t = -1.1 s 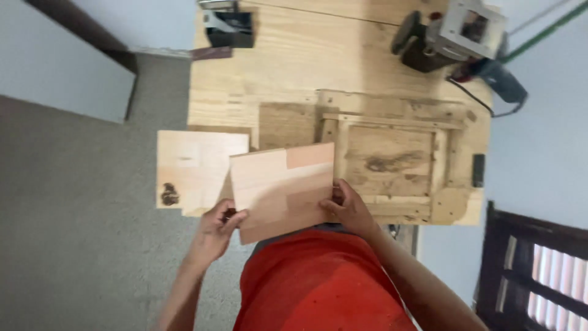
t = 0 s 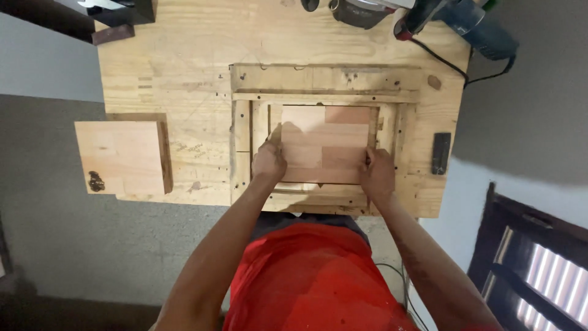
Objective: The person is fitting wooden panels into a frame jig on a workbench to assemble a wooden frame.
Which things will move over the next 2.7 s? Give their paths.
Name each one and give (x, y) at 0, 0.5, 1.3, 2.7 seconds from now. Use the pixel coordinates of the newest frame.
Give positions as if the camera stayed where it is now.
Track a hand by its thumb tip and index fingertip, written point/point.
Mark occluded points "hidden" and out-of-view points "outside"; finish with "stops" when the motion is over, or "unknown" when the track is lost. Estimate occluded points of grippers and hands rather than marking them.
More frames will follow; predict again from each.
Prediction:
left hand: (283, 149)/(281, 148) (284, 149)/(284, 135) (290, 153)/(285, 145) (258, 209)/(263, 190)
right hand: (362, 165)/(364, 159) (384, 164)/(391, 143) (373, 166)/(380, 147) (379, 176)/(378, 160)

